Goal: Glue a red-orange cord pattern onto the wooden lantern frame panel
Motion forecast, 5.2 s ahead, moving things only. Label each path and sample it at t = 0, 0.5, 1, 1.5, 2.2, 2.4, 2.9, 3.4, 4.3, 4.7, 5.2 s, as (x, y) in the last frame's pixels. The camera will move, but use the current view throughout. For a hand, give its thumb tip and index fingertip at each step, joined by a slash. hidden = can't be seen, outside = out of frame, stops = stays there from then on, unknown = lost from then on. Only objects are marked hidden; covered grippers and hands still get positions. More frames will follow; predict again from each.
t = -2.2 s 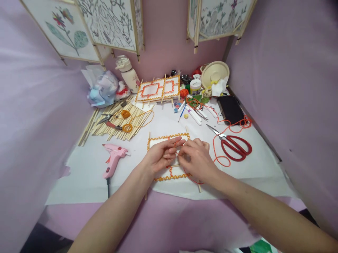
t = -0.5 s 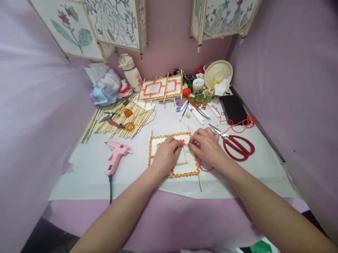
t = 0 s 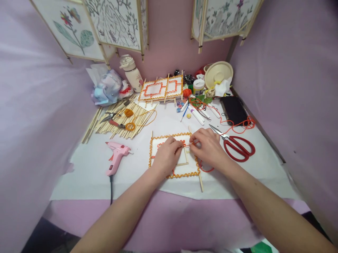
red-orange cord: (187, 145) (186, 145) (186, 145) (197, 142) (186, 151) (187, 156) (183, 149) (185, 149) stops
left hand: (181, 147)/(184, 148) (181, 148)/(184, 148) (182, 147)/(184, 149) (178, 146)/(180, 146) (189, 145)/(186, 156) (186, 148)/(183, 153) (175, 150)/(179, 150) (183, 150)/(184, 148) (183, 148)/(183, 152) (183, 148)/(183, 151) (182, 148)/(184, 149)
right hand: (193, 143)/(191, 144) (188, 144)/(190, 148) (188, 144)/(190, 148) (204, 140)/(201, 139) (185, 157)/(192, 157) (191, 150)/(192, 151) (192, 148)/(186, 150) stops

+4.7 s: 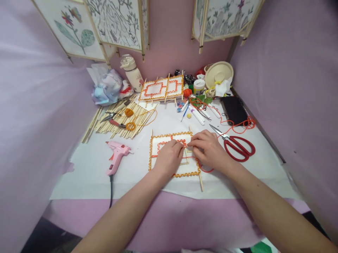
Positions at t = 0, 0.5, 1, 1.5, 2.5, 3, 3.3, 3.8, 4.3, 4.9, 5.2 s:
pink hot glue gun: (117, 153) (117, 153) (117, 153) (117, 153) (118, 151) (117, 158) (162, 164) (167, 156) stops
red-orange cord: (186, 146) (186, 146) (186, 147) (183, 153) (194, 137) (196, 136) stops
left hand: (183, 147)/(183, 150) (183, 148)/(184, 149) (182, 148)/(183, 149) (174, 150)/(175, 139) (126, 159)/(113, 152) (115, 162)/(127, 157) (169, 169)/(170, 172) (173, 163)/(172, 172) (174, 163)/(173, 175) stops
right hand: (194, 146)/(188, 149) (193, 148)/(188, 151) (192, 148)/(188, 150) (193, 158)/(195, 158) (200, 136)/(199, 139) stops

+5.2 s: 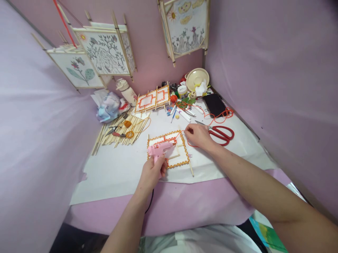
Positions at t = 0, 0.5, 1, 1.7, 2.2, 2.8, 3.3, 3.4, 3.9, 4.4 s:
pink hot glue gun: (160, 150) (159, 151) (160, 151) (160, 152) (160, 152) (134, 158) (129, 158) (128, 160) stops
left hand: (164, 154)/(166, 166) (164, 155)/(165, 166) (165, 156)/(165, 167) (164, 157)/(164, 169) (165, 158)/(165, 170) (140, 161)/(137, 167) (137, 157)/(126, 151) (152, 152)/(150, 145) (174, 145)/(175, 145) (173, 145)/(175, 146)
right hand: (187, 131)/(186, 134) (187, 131)/(186, 135) (187, 131)/(187, 135) (187, 131)/(186, 135) (187, 131)/(186, 135) (187, 132)/(186, 135) (188, 130)/(187, 131) (189, 128)/(189, 130) (194, 125)/(194, 126) (204, 125)/(202, 128)

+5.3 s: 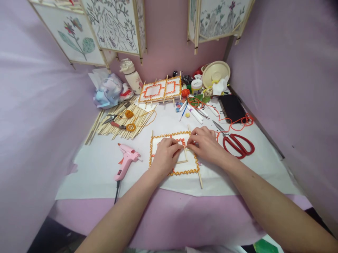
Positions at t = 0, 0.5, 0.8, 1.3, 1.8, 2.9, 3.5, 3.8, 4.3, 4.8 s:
left hand: (181, 149)/(184, 149) (181, 149)/(184, 149) (181, 149)/(184, 149) (176, 148)/(179, 145) (192, 149)/(187, 148) (183, 149)/(184, 148) (181, 149)/(184, 151) (180, 149)/(183, 152) (178, 149)/(181, 152) (177, 150)/(181, 152)
right hand: (189, 144)/(190, 147) (190, 143)/(191, 146) (190, 142)/(190, 146) (189, 142)/(188, 143) (193, 138)/(187, 137) (196, 146)/(192, 149) (193, 147)/(186, 149) (192, 147)/(186, 150) (191, 148)/(185, 150) (194, 144)/(187, 147)

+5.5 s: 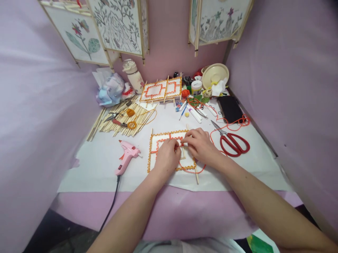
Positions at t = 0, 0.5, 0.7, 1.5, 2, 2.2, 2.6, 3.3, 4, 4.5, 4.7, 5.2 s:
pink hot glue gun: (128, 154) (128, 154) (128, 154) (128, 154) (128, 154) (128, 154) (128, 154) (128, 154) (128, 152) (122, 155) (128, 155) (168, 154)
red-orange cord: (182, 145) (179, 146) (184, 147) (190, 143) (192, 142) (192, 143) (184, 146) (197, 147) (197, 143) (195, 132) stops
left hand: (177, 147)/(180, 149) (177, 147)/(179, 144) (177, 147)/(181, 147) (180, 147)/(183, 147) (178, 146)/(182, 148) (177, 146)/(181, 147) (177, 147)/(183, 147) (155, 150)/(157, 146) (132, 161)/(123, 152) (126, 157)/(125, 161) (127, 160)/(137, 160) (175, 161)/(171, 171)
right hand: (189, 144)/(181, 145) (178, 157)/(183, 159) (186, 147)/(187, 150) (198, 139)/(199, 144) (201, 139)/(200, 139) (199, 138)/(194, 137) (189, 147)/(185, 148) (202, 140)/(204, 140) (197, 135)/(197, 136) (198, 121)/(199, 123) (197, 121)/(199, 123) (198, 118)/(199, 120)

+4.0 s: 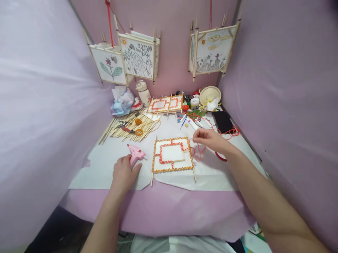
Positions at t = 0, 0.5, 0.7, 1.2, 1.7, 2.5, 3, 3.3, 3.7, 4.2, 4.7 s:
pink hot glue gun: (135, 155) (131, 156) (139, 153) (171, 155) (172, 157) (172, 157) (172, 157) (174, 156) (175, 156) (177, 156) (178, 156)
red-orange cord: (194, 146) (193, 139) stops
left hand: (138, 162)/(130, 155) (135, 157)/(133, 162) (139, 156)/(145, 159) (176, 161)/(172, 171) (177, 162)/(172, 173) (177, 162)/(171, 174) (177, 162)/(172, 174) (178, 162)/(171, 174) (179, 161)/(173, 173) (181, 161)/(174, 172) (182, 161)/(175, 172)
right hand: (194, 140)/(194, 141) (195, 130)/(197, 132) (195, 130)/(196, 131) (196, 127)/(197, 129) (195, 129)/(195, 131) stops

